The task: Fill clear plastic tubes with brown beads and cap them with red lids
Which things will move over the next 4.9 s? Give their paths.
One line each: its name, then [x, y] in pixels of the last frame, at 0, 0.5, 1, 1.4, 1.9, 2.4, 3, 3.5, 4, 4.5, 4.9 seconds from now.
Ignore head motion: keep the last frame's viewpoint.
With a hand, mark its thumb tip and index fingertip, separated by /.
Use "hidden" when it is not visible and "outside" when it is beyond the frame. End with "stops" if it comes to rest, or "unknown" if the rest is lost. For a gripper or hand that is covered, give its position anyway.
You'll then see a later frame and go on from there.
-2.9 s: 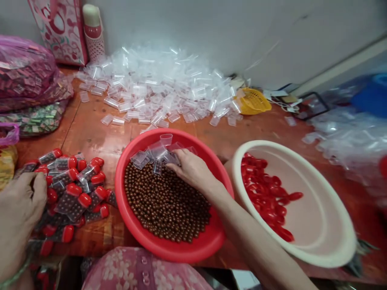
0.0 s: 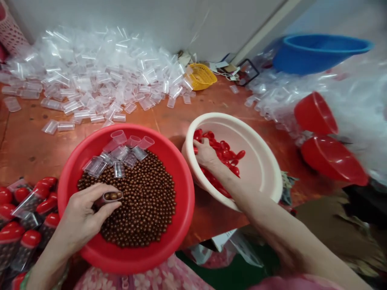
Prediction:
clear plastic tube: [111, 198] [111, 197] [104, 199] [98, 204] [99, 210] [88, 208] [88, 208] [85, 200] [91, 206] [96, 210] [99, 201]
bunch of red lids: hidden [216, 157] [196, 158] [142, 178] [123, 174] stops
red lid: hidden hidden hidden hidden hidden hidden [142, 200] [107, 204] [113, 196] [111, 194] [111, 201]
left hand: [118, 201]/[118, 193] [121, 205]/[122, 198] [113, 210]/[117, 199] [109, 219]/[112, 201] [112, 227]/[114, 207] [74, 190]/[107, 195] [73, 191]/[105, 192] [100, 205]/[103, 188] [109, 210]/[111, 195] [106, 203]/[110, 194] [112, 205]/[109, 194]

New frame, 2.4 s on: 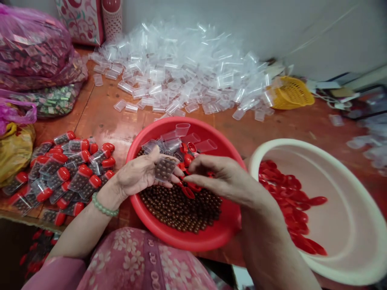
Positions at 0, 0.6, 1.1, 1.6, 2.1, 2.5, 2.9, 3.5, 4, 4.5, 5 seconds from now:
clear plastic tube: [165, 168] [164, 168] [159, 162] [164, 168] [164, 173] [165, 169] [172, 168] [175, 173] [170, 173] stops
red lid: hidden [196, 187] [176, 174] [182, 169] [181, 167] [182, 172] [208, 170] [206, 166] [197, 166] [180, 171] [181, 172]
left hand: [164, 149]/[181, 166] [164, 149]/[178, 163] [178, 170]/[175, 159] [182, 177]/[185, 166] [176, 172]/[183, 166] [178, 176]/[176, 167] [188, 178]/[187, 174] [191, 185]/[190, 183] [186, 185]/[186, 183] [183, 189]/[190, 188] [179, 188]/[184, 185]
right hand: [181, 181]/[187, 179] [194, 185]/[192, 184] [182, 179]/[177, 172] [188, 168]/[186, 160] [178, 172]/[182, 164] [180, 178]/[181, 175] [209, 173]/[211, 160] [206, 169]/[208, 157] [197, 170]/[198, 158] [186, 177]/[176, 166] [192, 180]/[177, 171]

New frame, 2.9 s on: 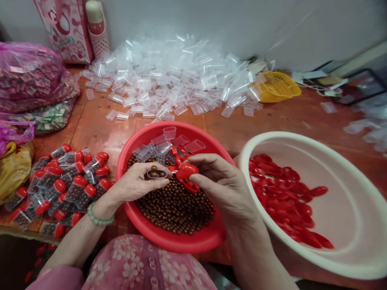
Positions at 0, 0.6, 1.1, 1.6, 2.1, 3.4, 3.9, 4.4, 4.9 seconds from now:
red lid: [187, 172] [185, 168] [177, 169] [161, 175] [163, 176] [178, 168] [175, 163] [176, 156] [156, 157]
left hand: [170, 181]/[171, 177] [175, 188]/[175, 186] [170, 188]/[171, 186] [169, 192]/[177, 191] [167, 192]/[171, 188] [165, 183]/[165, 174] [149, 188]/[166, 172] [153, 185]/[168, 173] [155, 180]/[166, 176]
right hand: [187, 175]/[189, 162] [184, 171]/[185, 159] [178, 173]/[178, 162] [169, 180]/[155, 171] [175, 183]/[158, 175] [180, 173]/[179, 160] [176, 169]/[177, 157] [177, 160]/[176, 149] [154, 158]/[152, 151]

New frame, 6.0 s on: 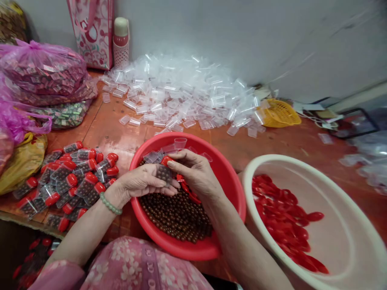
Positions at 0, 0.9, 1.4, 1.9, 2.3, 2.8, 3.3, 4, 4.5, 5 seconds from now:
clear plastic tube: [164, 173] [165, 175] [163, 177] [160, 172] [156, 176] [156, 175] [162, 185] [106, 183] [81, 183] [81, 183]
red lid: [167, 162] [170, 165] [166, 167] [162, 163] [157, 167] [161, 165] [165, 172] [112, 174] [88, 174] [88, 174]
left hand: [169, 187]/[175, 180] [174, 186]/[174, 181] [173, 189]/[173, 184] [176, 186]/[170, 187] [174, 189]/[170, 187] [165, 157]/[171, 181] unknown
right hand: [167, 164]/[170, 160] [172, 170]/[174, 165] [171, 173]/[173, 169] [153, 201]/[164, 161] [158, 183]/[159, 163] [152, 185]/[163, 157] [157, 187]/[165, 162] [178, 179]/[175, 177] [184, 165]/[183, 154] [168, 177]/[163, 170]

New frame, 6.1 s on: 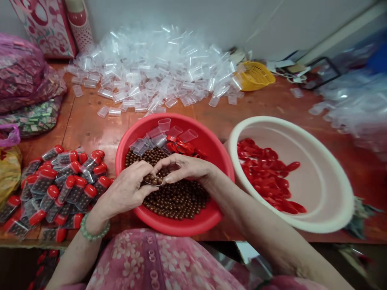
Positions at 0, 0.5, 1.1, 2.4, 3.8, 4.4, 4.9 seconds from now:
clear plastic tube: [152, 180] [159, 173] [154, 161] [148, 164] stops
red lid: hidden hidden [171, 146] [162, 153] [166, 153] [161, 145] [157, 153]
left hand: [156, 185]/[156, 182] [160, 180]/[160, 176] [161, 171]/[161, 164] [156, 165]/[160, 153] [161, 170]/[165, 157] [161, 165]/[163, 159] [159, 167]/[164, 162]
right hand: [166, 184]/[153, 178] [174, 162]/[171, 163] [167, 151]/[162, 144] [172, 151]/[174, 144] [166, 159]/[157, 150] [159, 152]/[158, 136] [157, 158]/[154, 148]

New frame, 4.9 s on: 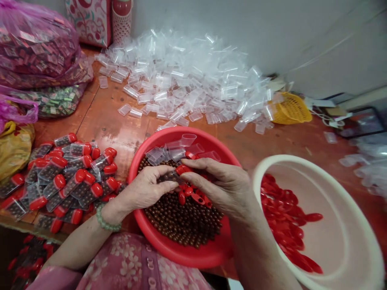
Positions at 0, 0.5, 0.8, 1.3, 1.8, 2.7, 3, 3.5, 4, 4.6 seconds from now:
clear plastic tube: [171, 177] [169, 178] [165, 176] [161, 170] [164, 179] [166, 174] [170, 177] [167, 168] [166, 168] [162, 174]
red lid: [183, 170] [179, 163] [174, 163] [166, 163] [170, 167] [169, 163] [173, 163] [172, 159] [168, 156] [164, 161]
left hand: [181, 185]/[187, 181] [167, 154]/[181, 179] [167, 153]/[176, 175] [156, 149]/[171, 162] [165, 154]/[179, 168] [178, 174]/[182, 154] [174, 168]/[177, 155] [154, 151]/[164, 151] [160, 149]/[177, 155] [157, 149]/[177, 151]
right hand: [182, 175]/[180, 163] [178, 166]/[175, 159] [173, 167]/[172, 158] [154, 174]/[162, 153] [152, 183]/[164, 157] [160, 181]/[166, 155] [164, 178]/[174, 151] [167, 168]/[186, 142] [160, 177]/[169, 148] [162, 176]/[171, 147]

